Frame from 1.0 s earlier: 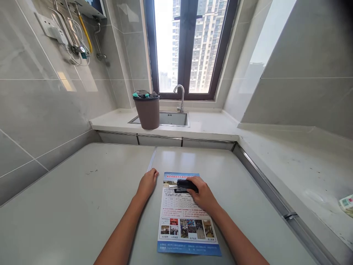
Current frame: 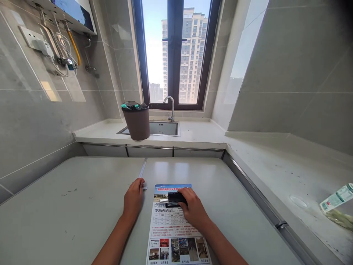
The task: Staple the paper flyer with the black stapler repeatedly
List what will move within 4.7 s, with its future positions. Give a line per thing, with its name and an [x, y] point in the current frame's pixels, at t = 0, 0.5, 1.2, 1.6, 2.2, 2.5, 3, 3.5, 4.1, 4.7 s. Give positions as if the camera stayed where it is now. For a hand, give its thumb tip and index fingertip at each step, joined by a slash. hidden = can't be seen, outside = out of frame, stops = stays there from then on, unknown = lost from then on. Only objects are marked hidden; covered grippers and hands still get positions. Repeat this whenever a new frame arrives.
black stapler: [175, 199] [174, 209] [169, 209] [176, 199] [176, 197] [176, 199] [176, 201] [175, 205] [197, 185] [172, 202]
silver staple strip: [145, 187] [148, 184] [151, 181] stops
left hand: [143, 183]/[146, 184] [143, 188]/[145, 188] [144, 184]/[148, 178] [156, 188]/[160, 188] [162, 199]/[164, 197] [163, 201]/[166, 198] [165, 205]/[166, 202] [163, 207]/[164, 196] [163, 198]/[165, 189] [161, 194]/[165, 190]
right hand: [183, 202]/[176, 194] [177, 214]/[174, 206] [172, 213]/[168, 203] [179, 202]/[175, 195] [180, 200]/[176, 193] [179, 202]/[176, 195] [178, 203]/[175, 196] [175, 208]/[173, 200] [200, 186]/[197, 177] [178, 203]/[172, 192]

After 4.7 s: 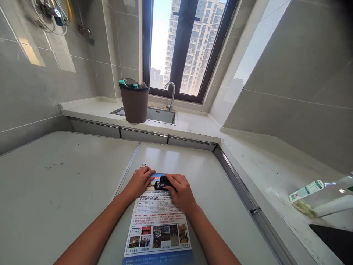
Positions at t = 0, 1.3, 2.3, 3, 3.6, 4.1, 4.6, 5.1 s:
black stapler: [163, 183] [173, 188] [171, 188] [167, 180] [166, 177] [173, 183] [170, 187] [169, 184]
left hand: [153, 176]/[157, 173] [159, 194]/[161, 189] [159, 188]/[159, 187] [154, 170]/[158, 169] [155, 175]/[157, 171] [152, 169]/[151, 166] [161, 186]/[159, 177] [164, 194]/[162, 184]
right hand: [169, 185]/[164, 174] [186, 183]/[181, 181] [171, 193]/[170, 183] [174, 185]/[166, 182] [175, 184]/[166, 180] [172, 187]/[173, 178] [165, 194]/[168, 181] [164, 191]/[163, 192]

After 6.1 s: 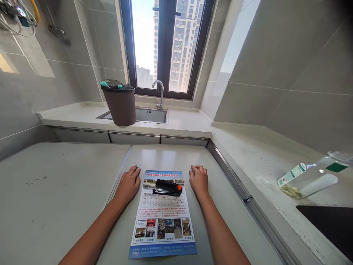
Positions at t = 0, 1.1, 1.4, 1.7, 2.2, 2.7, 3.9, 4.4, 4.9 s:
black stapler: [168, 188] [165, 186] [165, 187] [165, 186] [164, 186] [165, 187] [168, 185] [161, 195] [189, 169]
silver staple strip: [137, 168] hidden hidden hidden [151, 181] hidden hidden hidden hidden
left hand: [138, 176]/[142, 170] [145, 175]/[147, 176] [146, 177]/[149, 177] [148, 178]/[152, 176] [150, 182]/[153, 179] [155, 187]/[156, 186] [146, 188]/[149, 185] [153, 194]/[152, 184] [152, 187]/[152, 177]
right hand: [192, 171]/[190, 168] [165, 187]/[163, 182] [165, 187]/[163, 182] [165, 187]/[163, 182] [165, 186]/[164, 183] [165, 187]/[164, 186] [166, 190]/[166, 183] [157, 202]/[158, 192] [189, 171]/[187, 164]

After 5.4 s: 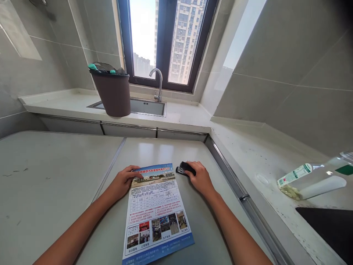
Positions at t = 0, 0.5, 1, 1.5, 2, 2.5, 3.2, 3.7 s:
black stapler: [186, 169] [184, 180] [180, 183] [176, 185] [176, 185] [174, 187] [188, 180] [156, 179]
blue and white paper flyer: [156, 208] [151, 204] [150, 204] [148, 202] [148, 203] [149, 203] [149, 208] [147, 214]
left hand: [136, 174]/[143, 177] [135, 169]/[139, 168] [135, 170]/[140, 170] [136, 170]/[142, 170] [136, 170]/[141, 171] [135, 171]/[142, 170] [135, 171]/[141, 171] [134, 170]/[139, 165]
right hand: [187, 170]/[184, 164] [184, 182]/[179, 176] [178, 186]/[171, 178] [176, 186]/[168, 179] [177, 186]/[168, 180] [178, 188]/[170, 187] [196, 183]/[193, 180] [158, 185]/[159, 182]

